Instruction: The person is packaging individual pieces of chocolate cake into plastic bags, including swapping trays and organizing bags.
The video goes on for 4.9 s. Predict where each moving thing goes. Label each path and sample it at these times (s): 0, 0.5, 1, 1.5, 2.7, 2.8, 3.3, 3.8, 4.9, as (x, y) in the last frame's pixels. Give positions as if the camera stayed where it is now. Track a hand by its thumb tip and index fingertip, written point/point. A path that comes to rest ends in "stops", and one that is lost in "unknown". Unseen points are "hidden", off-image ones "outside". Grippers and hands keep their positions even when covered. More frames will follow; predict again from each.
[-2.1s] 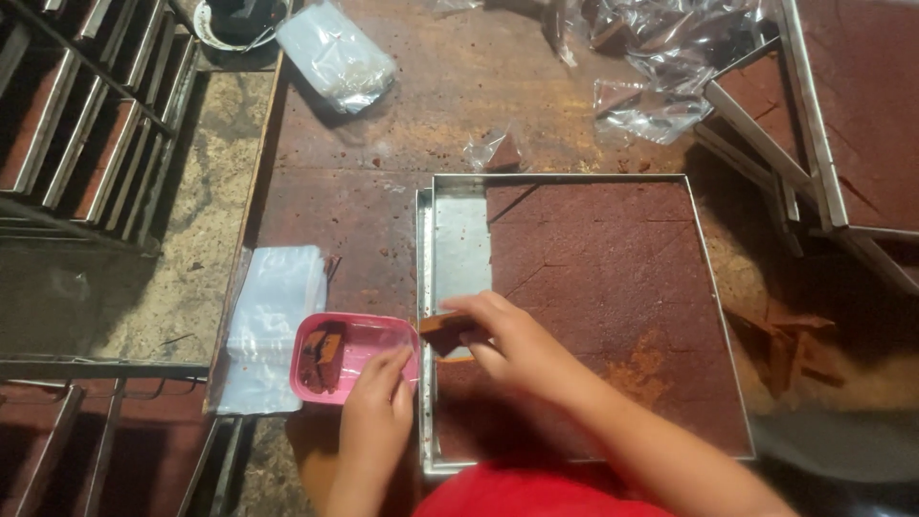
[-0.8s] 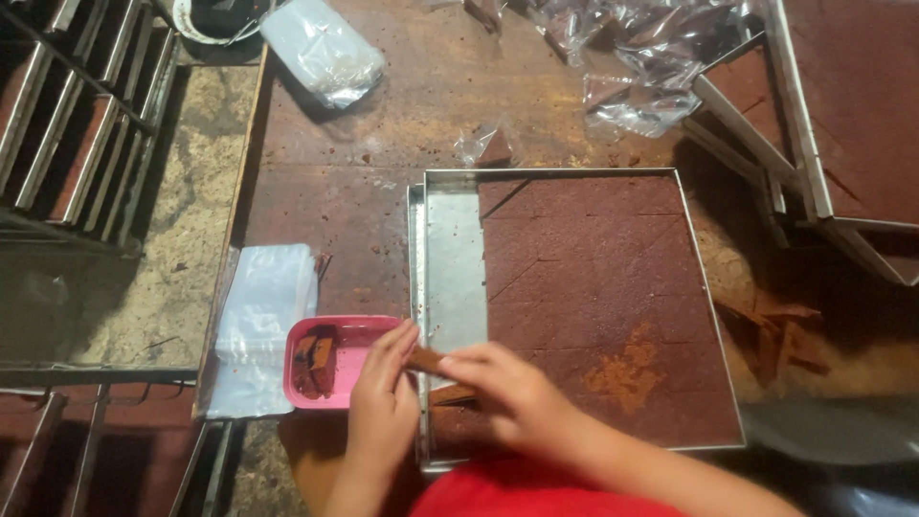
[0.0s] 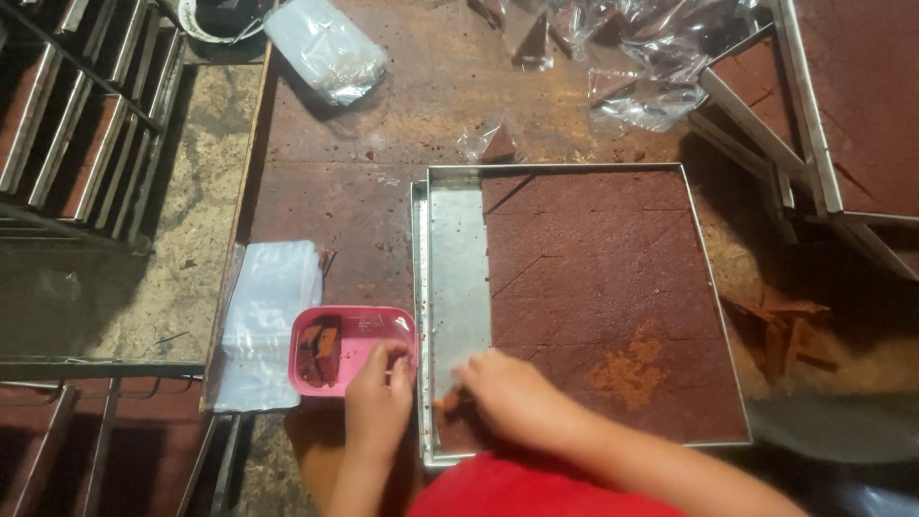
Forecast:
bunch of clear plastic bags: (270, 316) (270, 316) (270, 316) (270, 316) (270, 316) (270, 316) (270, 316) (270, 316) (276, 285)
chocolate cake piece: (455, 401) (423, 353) (457, 144) (442, 4) (442, 4) (442, 4) (442, 4) (442, 4) hidden
chocolate cake piece: hidden (471, 429) (471, 429) (471, 429) (478, 328) (450, 344) (486, 337) (500, 372) hidden
clear plastic bag: (391, 333) (409, 338) (446, 151) (447, 2) hidden hidden hidden hidden hidden
clear plastic bag: hidden hidden hidden (388, 296) (394, 338) (426, 331) (464, 325) (491, 374) hidden
left hand: (402, 364)/(409, 356) (404, 374)/(415, 322) (300, 267)/(274, 252) (377, 295)/(374, 306) (380, 364)/(395, 311) (420, 373)/(432, 306) (474, 352)/(467, 315) (476, 339)/(506, 346) (277, 289)/(270, 279)
right hand: (463, 399)/(464, 392) (465, 382)/(436, 355) (527, 328)/(526, 268) (533, 343)/(501, 338) (515, 347)/(494, 326) (506, 390)/(469, 346) (493, 369)/(482, 348) (535, 367)/(499, 357) (551, 333)/(537, 298)

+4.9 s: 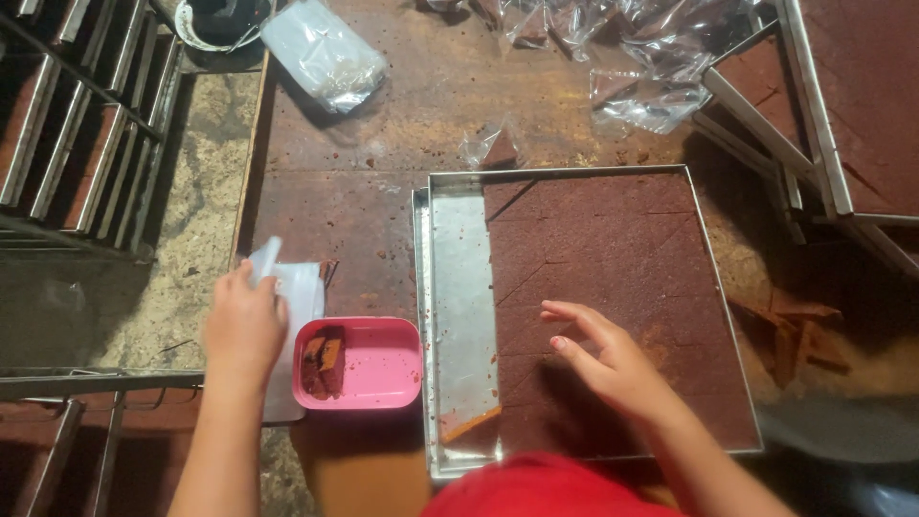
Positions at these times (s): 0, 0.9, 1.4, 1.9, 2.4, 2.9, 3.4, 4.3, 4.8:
bunch of clear plastic bags: (279, 294) (279, 287) (257, 275) (226, 257) (553, 349) (689, 329) (616, 343) (679, 305) (619, 430)
left hand: (280, 299)/(273, 289) (324, 302)/(259, 279) (258, 285)/(245, 285) (197, 258)/(204, 247) (478, 337)/(490, 322) (476, 350)/(490, 338) (593, 364)/(551, 293) (465, 332)/(481, 305) (482, 395)/(558, 385)
right hand: (558, 340)/(543, 305) (554, 354)/(539, 328) (557, 354)/(543, 331) (562, 347)/(549, 325) (527, 348)/(529, 306) (666, 293)/(653, 274) (574, 310)/(560, 305) (604, 332)/(600, 325) (552, 386)/(545, 299)

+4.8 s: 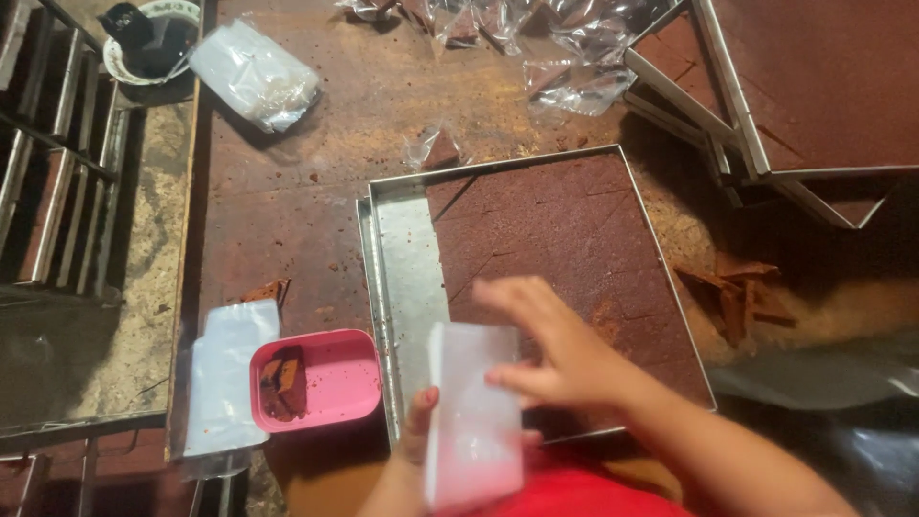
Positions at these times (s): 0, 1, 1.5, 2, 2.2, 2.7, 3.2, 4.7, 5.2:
bunch of clear plastic bags: (474, 409) (577, 383) (764, 279) (731, 295) (719, 300) (890, 258) (717, 338) (344, 369) (353, 367)
left hand: (432, 394)/(510, 374) (575, 419)/(576, 418) (573, 427)/(575, 405) (576, 439)/(569, 430) (575, 438)/(567, 428) (572, 439)/(563, 432) (580, 423)/(540, 335) (368, 387)/(374, 380) (345, 370)/(352, 343)
right hand: (487, 376)/(474, 293) (541, 381)/(556, 380) (794, 263)/(799, 259) (766, 292)/(771, 283) (716, 304)/(723, 292) (859, 289)/(870, 266) (684, 290)/(685, 255) (391, 346)/(388, 336) (433, 457)/(441, 440)

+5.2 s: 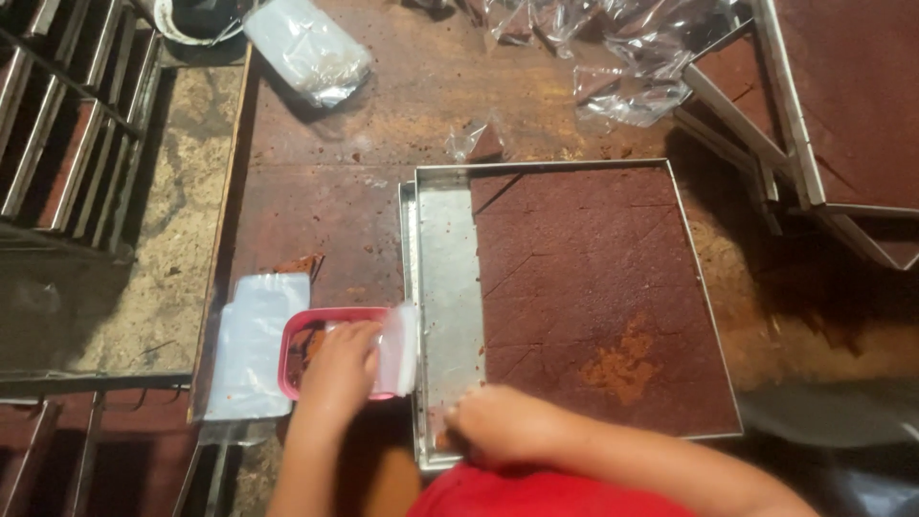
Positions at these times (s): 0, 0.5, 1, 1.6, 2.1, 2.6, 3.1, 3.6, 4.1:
chocolate cake piece: (452, 431) (485, 357) (433, 366) hidden hidden hidden hidden hidden hidden
chocolate cake piece: hidden hidden (499, 313) (500, 311) (445, 341) hidden hidden hidden hidden
chocolate cake piece: hidden hidden hidden hidden (535, 328) (517, 323) (441, 343) hidden hidden
chocolate cake piece: hidden hidden hidden hidden hidden hidden hidden (518, 366) (492, 397)
left hand: (372, 351)/(379, 325) (385, 375)/(404, 346) (421, 382)/(427, 330) (406, 378)/(402, 380) (428, 366)/(434, 304) (397, 385)/(382, 392) (421, 372)/(428, 299) (380, 393)/(401, 365) (404, 374)/(407, 352)
right hand: (455, 447)/(463, 432) (487, 382)/(476, 310) (460, 398)/(439, 386) (474, 335)/(494, 335) (503, 396)/(446, 347) (538, 330)/(486, 322) (499, 383)/(452, 346) (591, 257)/(625, 190) (516, 394)/(494, 384)

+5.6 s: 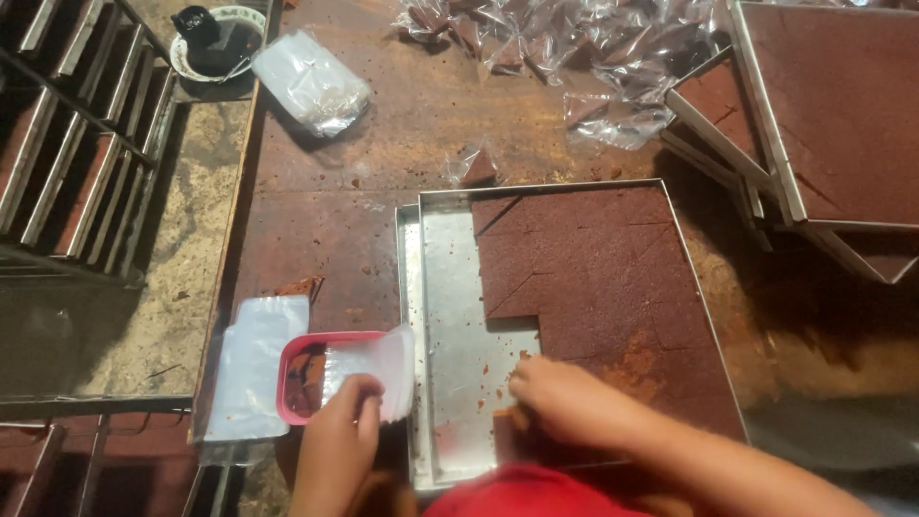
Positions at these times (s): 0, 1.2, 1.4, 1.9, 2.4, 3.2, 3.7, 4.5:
chocolate cake piece: (508, 297) (508, 287) (488, 351) (452, 354) hidden hidden hidden hidden
chocolate cake piece: hidden hidden hidden (513, 347) (507, 369) (496, 327) hidden hidden
chocolate cake piece: hidden hidden (502, 256) (502, 256) (502, 256) (502, 256) (496, 268) (429, 367)
clear plastic bag: hidden hidden (395, 357) (456, 364) hidden hidden hidden hidden
left hand: (370, 404)/(381, 396) (382, 403)/(387, 385) (396, 396)/(402, 378) (489, 417)/(506, 370) (387, 379)/(376, 380) (418, 400)/(432, 368) (374, 407)/(383, 388) (409, 389)/(411, 333)
right hand: (525, 414)/(530, 406) (527, 300)/(518, 271) (506, 341)/(510, 326) (484, 392)/(449, 336) (500, 388)/(477, 317) (519, 329)/(480, 327) (523, 273)/(511, 250) (474, 395)/(444, 378)

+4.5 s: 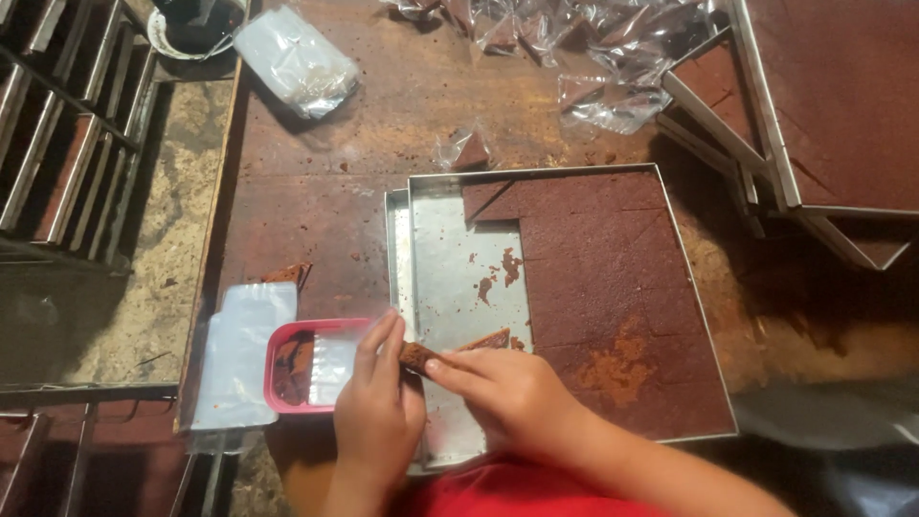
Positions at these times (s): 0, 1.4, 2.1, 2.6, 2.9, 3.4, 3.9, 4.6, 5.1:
chocolate cake piece: (490, 343) (390, 339) hidden hidden hidden hidden hidden hidden hidden
chocolate cake piece: hidden hidden (497, 430) (450, 366) (474, 384) hidden hidden hidden hidden
chocolate cake piece: hidden hidden hidden hidden hidden (519, 413) (469, 370) hidden hidden
chocolate cake piece: (490, 201) (490, 201) (490, 201) (490, 201) (490, 201) (490, 201) (490, 201) (484, 205) (473, 253)
left hand: (398, 380)/(400, 323) (425, 387)/(428, 329) (367, 392)/(378, 372) (430, 387)/(441, 328) (473, 414)/(488, 370) (380, 396)/(380, 397) (389, 398)/(404, 353) (373, 394)/(375, 399) (359, 400)/(364, 384)
right hand: (464, 386)/(433, 369) (443, 391)/(423, 363) (481, 445)/(503, 444) (506, 402)/(464, 368) (481, 399)/(453, 367) (516, 405)/(521, 415) (492, 384)/(463, 366) (518, 244)/(475, 229) (493, 258)/(492, 238)

